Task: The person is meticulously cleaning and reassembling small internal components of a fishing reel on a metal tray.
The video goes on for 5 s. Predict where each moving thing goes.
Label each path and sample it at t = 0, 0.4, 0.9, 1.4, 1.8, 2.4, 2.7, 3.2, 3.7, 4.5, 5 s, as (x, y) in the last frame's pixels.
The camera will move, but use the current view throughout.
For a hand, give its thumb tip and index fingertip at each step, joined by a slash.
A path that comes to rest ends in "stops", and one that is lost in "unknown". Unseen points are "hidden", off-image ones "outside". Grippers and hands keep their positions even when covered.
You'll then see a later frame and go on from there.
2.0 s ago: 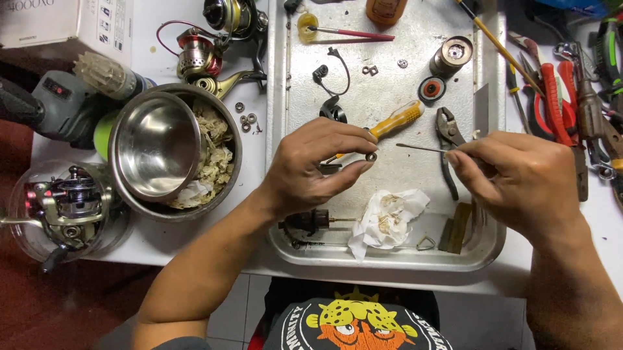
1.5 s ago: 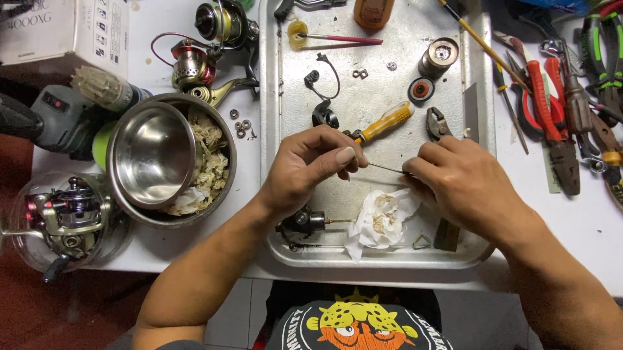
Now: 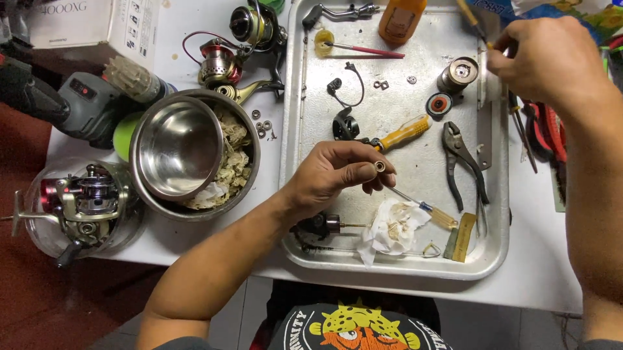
long yellow wooden paintbrush: (483, 37) (584, 121) (525, 144) (535, 144) (528, 147) (532, 158) (528, 170) (528, 154) (524, 150) (515, 149) (520, 160)
small metal roller ring: (380, 166) (383, 167) (388, 175) (388, 170) (388, 172) (392, 174) hidden hidden hidden (376, 180) (379, 180)
left hand: (374, 173)/(389, 169) (380, 174)/(390, 164) (383, 187)/(389, 173) (385, 181)/(391, 166) (390, 182)/(394, 172) (390, 179)/(395, 177) (384, 165)/(392, 187) (390, 178)/(392, 193) (390, 178)/(385, 194) (388, 189)/(383, 186) (387, 189)/(379, 200)
right hand: (496, 56)/(502, 54) (591, 122)/(577, 135) (559, 127)/(542, 126) (523, 146)/(517, 132) (463, 159)/(456, 167) (452, 162)/(450, 179) (440, 176)/(431, 168) (441, 168)/(426, 163) (444, 166)/(428, 160) (450, 155)/(438, 170) (456, 171)/(434, 168)

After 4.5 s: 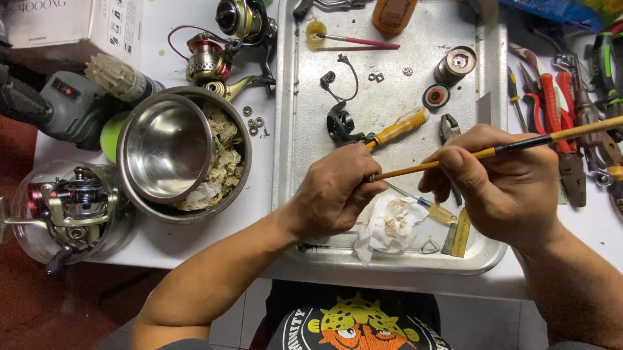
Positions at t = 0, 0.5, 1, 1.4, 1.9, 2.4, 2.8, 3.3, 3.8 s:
long yellow wooden paintbrush: (511, 147) (517, 159) (517, 149) (529, 154) (516, 165) (505, 146) (507, 143) (499, 126) (498, 158)
small metal roller ring: (369, 179) (372, 179) (375, 180) (378, 180) (383, 177) (380, 175) (379, 175) (370, 157) hidden
left hand: (380, 188)/(376, 185) (379, 188)/(372, 199) (372, 180)/(364, 195) (371, 179)/(370, 200) (383, 184)/(388, 181) (386, 183)/(384, 174) (387, 181)/(384, 172) (381, 168)/(376, 153) (386, 177)/(380, 168)
right hand: (444, 152)/(432, 168) (450, 170)/(428, 165) (462, 153)/(444, 156) (472, 162)/(451, 156) (435, 183)/(425, 168) (423, 165)/(419, 165) (422, 161)/(416, 166) (414, 176)/(424, 178) (401, 172)/(421, 170)

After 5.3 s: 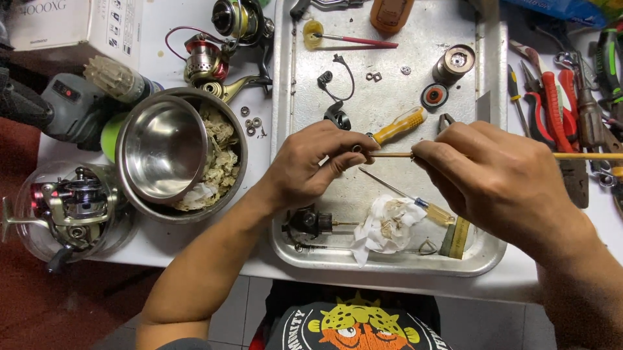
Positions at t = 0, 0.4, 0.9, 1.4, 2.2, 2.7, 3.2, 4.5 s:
long yellow wooden paintbrush: (506, 156) (507, 148) (510, 139) (514, 139) (540, 124) (551, 102) (512, 81) (485, 83)
small metal roller ring: (357, 149) (348, 140) (355, 164) (364, 183) hidden hidden (391, 102) hidden
dark slip-joint pliers: (447, 122) (447, 122) (447, 122) (447, 122) (447, 122) (447, 122) (447, 122) (466, 156)
left hand: (361, 162)/(374, 145) (354, 151)/(366, 135) (362, 180)/(377, 153) (376, 203)/(379, 182) (365, 119)/(373, 129) (419, 141)/(424, 118) (410, 158)/(415, 144) (454, 135)/(457, 116)
right hand: (417, 156)/(421, 150) (427, 143)/(427, 140) (432, 133)/(439, 128) (437, 135)/(448, 128) (459, 119)/(468, 111) (455, 129)/(454, 124) (460, 140)/(471, 116) (453, 173)/(487, 154)

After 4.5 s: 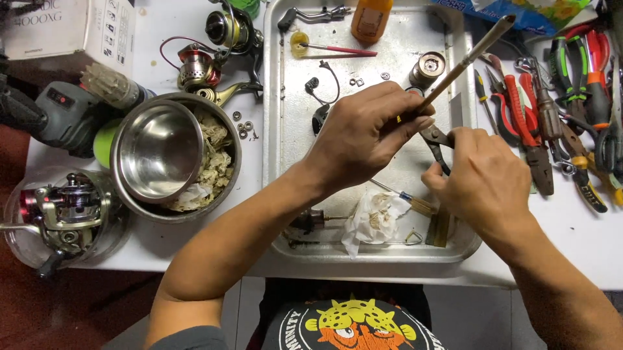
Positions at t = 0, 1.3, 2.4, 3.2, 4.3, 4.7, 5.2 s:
long yellow wooden paintbrush: (450, 78) (444, 79) (456, 93) (460, 92) (454, 99) (464, 96) (364, 52)
dark slip-joint pliers: (441, 149) (412, 151) (421, 155) (415, 154) (409, 156) (421, 156) (443, 148)
left hand: (427, 124)/(429, 108) (421, 121)/(420, 109) (421, 130)/(430, 113) (426, 129)/(431, 113) (422, 133)/(429, 119) (429, 132)/(432, 120) (394, 73)/(400, 47)
right hand: (431, 166)/(460, 148) (414, 127)/(428, 134) (419, 163)/(422, 138) (421, 162)/(418, 133) (419, 148)/(424, 142) (434, 155)/(425, 123) (458, 163)/(450, 119)

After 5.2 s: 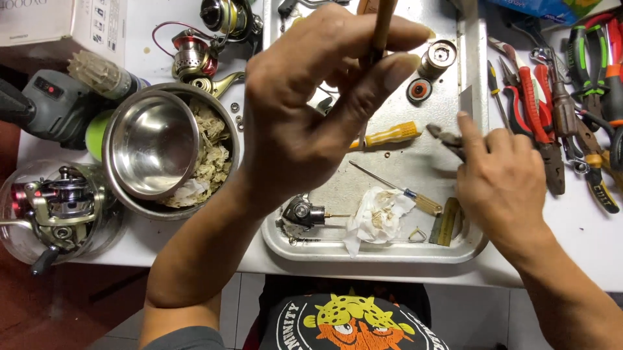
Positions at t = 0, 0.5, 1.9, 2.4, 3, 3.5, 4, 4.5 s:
long yellow wooden paintbrush: (378, 44) (334, 82) (288, 81) (284, 78) (289, 86) (331, 98) (530, 57) (478, 43)
tiny ball bearing: (386, 155) (386, 155) hidden (394, 63) (365, 62) stops
dark slip-joint pliers: (456, 147) (447, 139) (440, 153) stops
left hand: (412, 69)/(420, 37) (351, 91)/(358, 80) (304, 95)/(316, 84) (301, 100)/(313, 85) (299, 95)/(316, 82) (355, 135)/(360, 84) (342, 121)/(349, 111) (322, 105)/(329, 109)
right hand: (468, 160)/(461, 114) (435, 151)/(459, 122) (394, 153)/(409, 152) (390, 69)/(400, 71) (397, 117)/(388, 116) (382, 159)/(376, 156) (506, 83)/(515, 86) (478, 60)/(503, 60)

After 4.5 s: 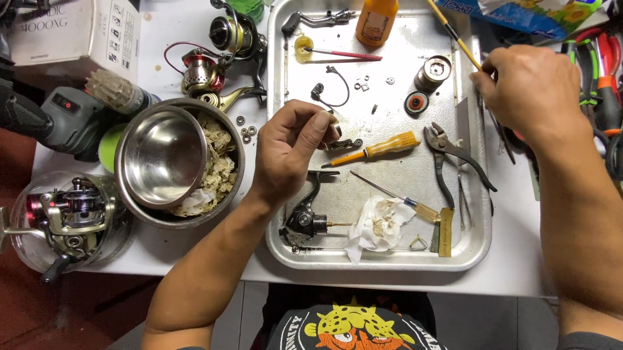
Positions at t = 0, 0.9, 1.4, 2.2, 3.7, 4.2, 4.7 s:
small metal roller ring: (374, 109) (374, 108) (374, 99) (374, 83) stops
yellow-handled screwdriver: (373, 151) (373, 151) (373, 151) (373, 151) (416, 149) (441, 124) (418, 147)
black reel rotor: (336, 138) (336, 138) (336, 138) (330, 132) (320, 140) (297, 104) (324, 125)
left hand: (325, 122)/(332, 124) (317, 112)/(319, 119) (313, 119)/(316, 122) (345, 150)/(339, 120) (352, 138)/(332, 113) (289, 98)/(299, 83) (339, 128)/(339, 109)
right hand: (474, 76)/(498, 76) (382, 115)/(383, 102) (391, 84)/(398, 91) (413, 129)/(417, 123) (432, 157)/(423, 145) (459, 136)/(449, 125) (434, 154)/(423, 143)

